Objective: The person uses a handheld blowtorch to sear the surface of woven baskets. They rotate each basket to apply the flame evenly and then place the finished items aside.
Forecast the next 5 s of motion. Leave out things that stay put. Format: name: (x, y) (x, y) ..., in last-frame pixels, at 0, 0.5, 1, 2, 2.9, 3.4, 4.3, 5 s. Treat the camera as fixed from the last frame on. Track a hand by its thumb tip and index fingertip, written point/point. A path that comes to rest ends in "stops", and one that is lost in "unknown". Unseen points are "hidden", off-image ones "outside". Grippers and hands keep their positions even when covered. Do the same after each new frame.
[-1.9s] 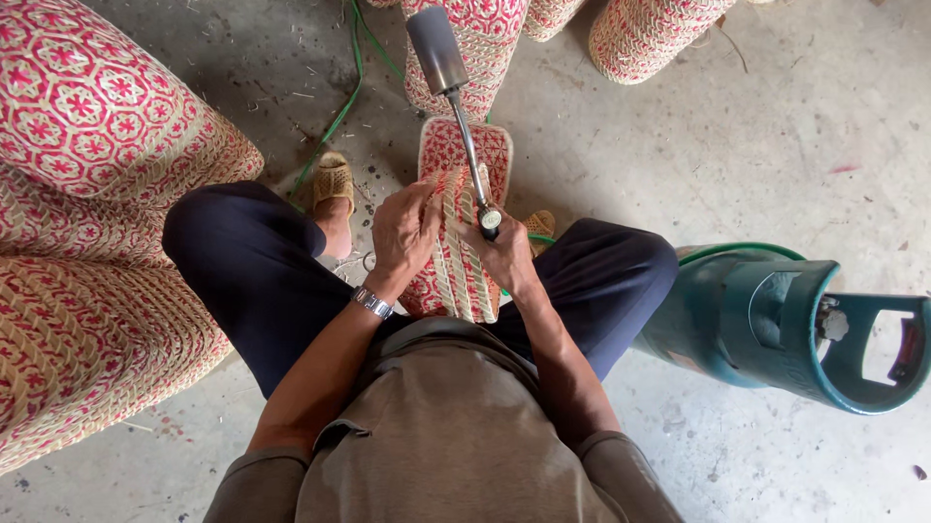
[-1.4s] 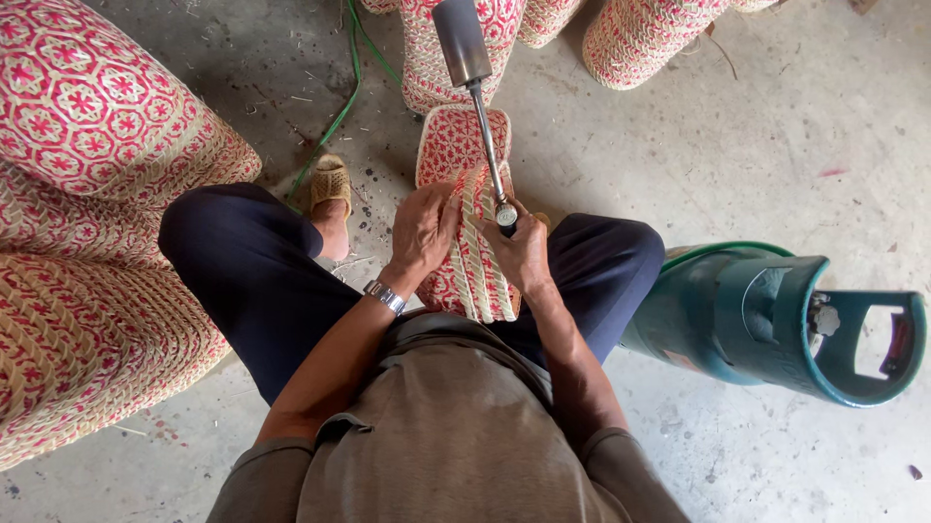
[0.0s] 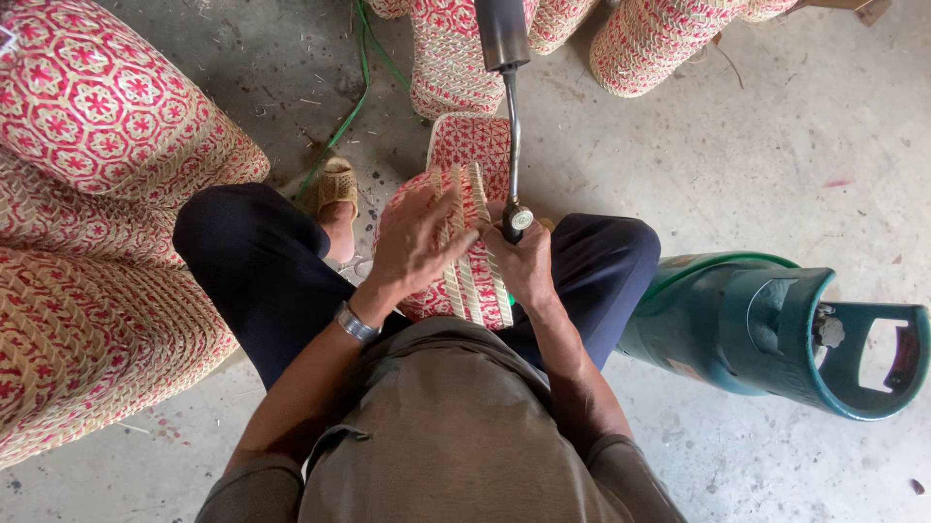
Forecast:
handheld gas blowtorch: (512, 109) (541, 116) (709, 113) (605, 65) (437, 165) (468, 127) (497, 89) (495, 71)
large red woven basket with white loop: (436, 250) (446, 246) (521, 210) (298, 66) (256, 21) (264, 15) (320, 53) (355, 85)
medium red woven basket: (495, 283) (493, 263) (415, 250) (482, 161) stops
left hand: (468, 227)/(455, 175) (473, 237)/(458, 195) (384, 246)/(375, 229) (336, 179)/(337, 157) (307, 132)/(276, 113) (290, 132)/(267, 107) (286, 136)/(276, 114) (290, 149)/(288, 117)
right hand: (479, 224)/(482, 212) (495, 219)/(500, 211) (592, 180)/(600, 171) (592, 177)/(596, 180) (486, 225)/(499, 200) (509, 193)/(522, 178) (532, 164)/(546, 153) (536, 150)/(541, 153)

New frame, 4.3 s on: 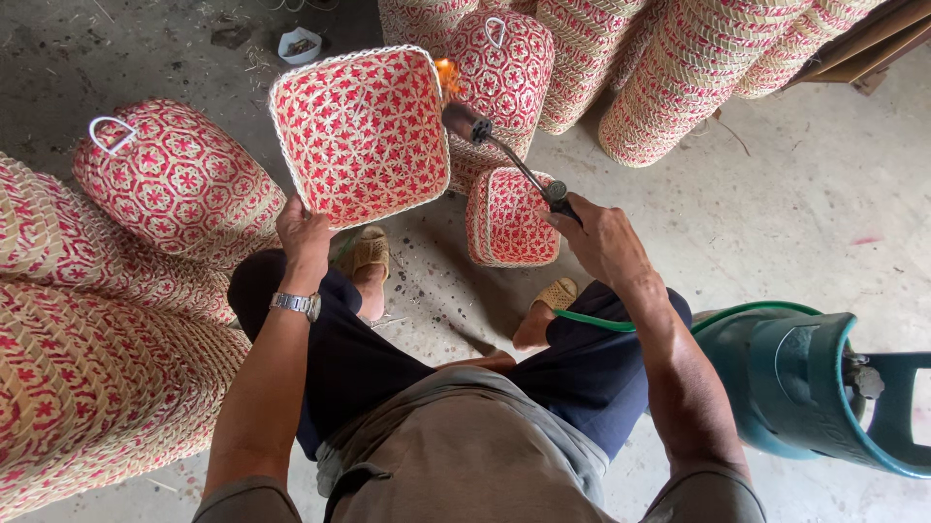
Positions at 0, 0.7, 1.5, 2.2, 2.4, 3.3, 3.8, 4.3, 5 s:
handheld gas blowtorch: (512, 157) (510, 143) (472, 162) (478, 172) (422, 179) (584, 89) (517, 107) (433, 240) (451, 217)
large red woven basket with white loop: (361, 135) (389, 158) (420, 164) (402, 151) (426, 162) (485, 210) (480, 245) (440, 197) (400, 177)
left hand: (330, 203)/(322, 185) (332, 214)/(331, 188) (361, 214)/(363, 190) (368, 214)/(363, 195) (391, 223)/(383, 205) (391, 252)/(388, 238) (418, 265)/(421, 248) (395, 247)/(396, 234) (376, 231)/(366, 212)
right hand: (546, 218)/(558, 208) (549, 205)/(554, 208) (498, 221)/(510, 211) (497, 223)/(518, 207) (472, 232)/(483, 204) (561, 174)/(574, 190) (531, 189)/(553, 191) (483, 281)/(487, 255) (490, 265)/(495, 240)

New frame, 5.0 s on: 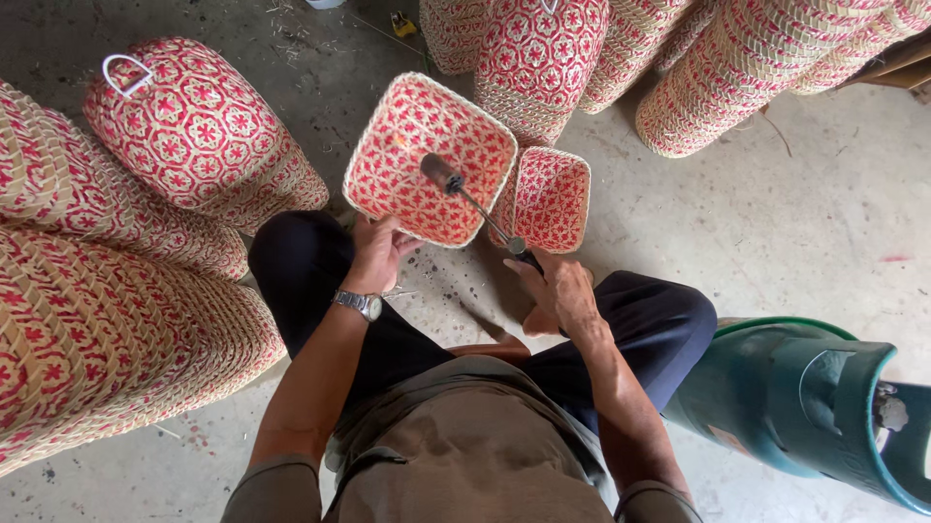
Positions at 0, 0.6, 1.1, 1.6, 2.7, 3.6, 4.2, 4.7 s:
handheld gas blowtorch: (482, 211) (425, 176) (446, 171) (446, 172) (530, 187) (538, 207) (550, 175) (568, 187)
large red woven basket with white loop: (429, 160) (407, 128) (387, 117) (381, 115) (403, 121) (410, 128) (404, 139) (409, 129)
left hand: (399, 215)/(389, 194) (382, 188)/(370, 174) (367, 187)/(336, 176) (363, 202)/(327, 189) (367, 175)/(346, 150) (365, 143)/(354, 128) (343, 125)/(346, 111) (362, 66)/(363, 36)
right hand: (517, 266)/(526, 239) (460, 224)/(471, 207) (467, 227)/(478, 216) (476, 229)/(485, 221) (550, 238)/(557, 238) (562, 260)/(567, 260) (585, 237)/(594, 269) (600, 249)/(606, 283)

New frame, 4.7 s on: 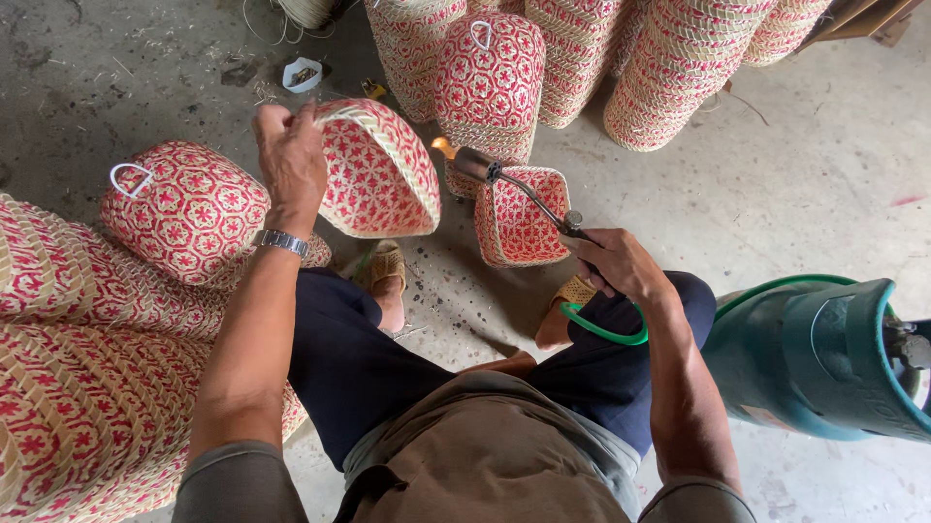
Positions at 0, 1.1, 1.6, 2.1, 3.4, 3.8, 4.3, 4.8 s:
handheld gas blowtorch: (524, 187) (489, 214) (492, 216) (513, 190) (535, 168) (522, 173) (523, 167) (513, 183)
large red woven basket with white loop: (372, 169) (338, 142) (356, 138) (338, 132) (348, 167) (359, 189) (364, 199) (356, 167)
left hand: (319, 124)/(313, 98) (292, 153)/(296, 135) (302, 182)/(307, 169) (273, 172)/(286, 157) (249, 162)/(259, 154) (287, 166)/(294, 160) (309, 170)/(316, 165) (276, 171)/(278, 166)
right hand: (566, 238)/(581, 270) (537, 258)/(537, 265) (537, 259)/(533, 255) (566, 237)/(583, 268) (590, 216)/(604, 248) (576, 211)/(598, 243) (570, 208)/(595, 241) (566, 227)/(584, 259)

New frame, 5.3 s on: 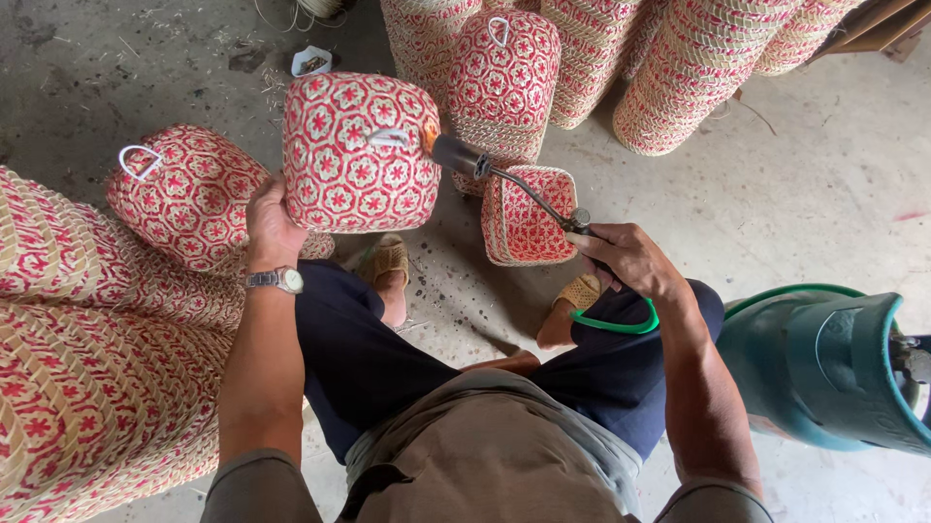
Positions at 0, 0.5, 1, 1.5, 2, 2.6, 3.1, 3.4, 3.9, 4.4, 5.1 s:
handheld gas blowtorch: (519, 182) (518, 202) (511, 203) (500, 173) (477, 178) (468, 221) (489, 212) (523, 193) (506, 161) (523, 161) (536, 132)
large red woven basket with white loop: (361, 153) (353, 135) (350, 139) (374, 156) (395, 161) (362, 164) (356, 155) (353, 133) (380, 150) (366, 151) (380, 149)
left hand: (275, 171)/(287, 164) (283, 174)/(294, 162) (273, 163)/(280, 158) (319, 174)/(326, 164) (369, 196)/(368, 178) (339, 188)/(340, 179) (309, 199)/(318, 186) (288, 191)/(298, 176) (311, 168)/(316, 154) (289, 179)/(294, 166) (303, 176)/(306, 161)
right hand: (574, 235)/(588, 266) (564, 251)/(577, 277) (559, 246)/(569, 265) (548, 221)/(564, 244) (524, 222)/(530, 216) (523, 259)/(525, 249) (544, 258)/(547, 262) (572, 242)/(584, 272) (571, 210)/(587, 239) (581, 206)/(597, 238) (585, 179)/(596, 211)

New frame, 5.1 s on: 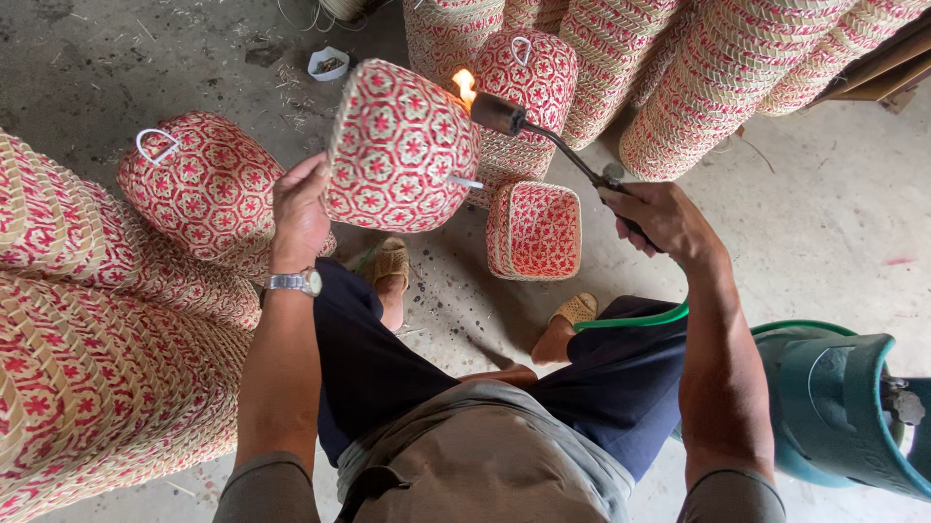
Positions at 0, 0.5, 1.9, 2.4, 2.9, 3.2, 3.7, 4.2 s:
handheld gas blowtorch: (560, 144) (534, 203) (528, 179) (524, 177) (516, 184) (519, 182) (521, 177) (552, 171)
large red woven basket with white loop: (402, 147) (354, 138) (201, 167) (200, 159) (209, 162) (209, 175) (213, 187) (213, 187)
left hand: (323, 165)/(327, 151) (295, 179)/(301, 166) (158, 228)/(160, 216) (181, 115)/(96, 95) (150, 134)/(143, 126) (164, 139)/(147, 134) (209, 152)/(140, 132) (275, 172)/(242, 130)
right hand: (605, 194)/(612, 226) (584, 251)/(587, 266) (564, 246)/(573, 278) (557, 245)/(565, 271) (549, 250)/(558, 274) (552, 250)/(560, 271) (554, 248)/(562, 269) (573, 243)/(575, 261)

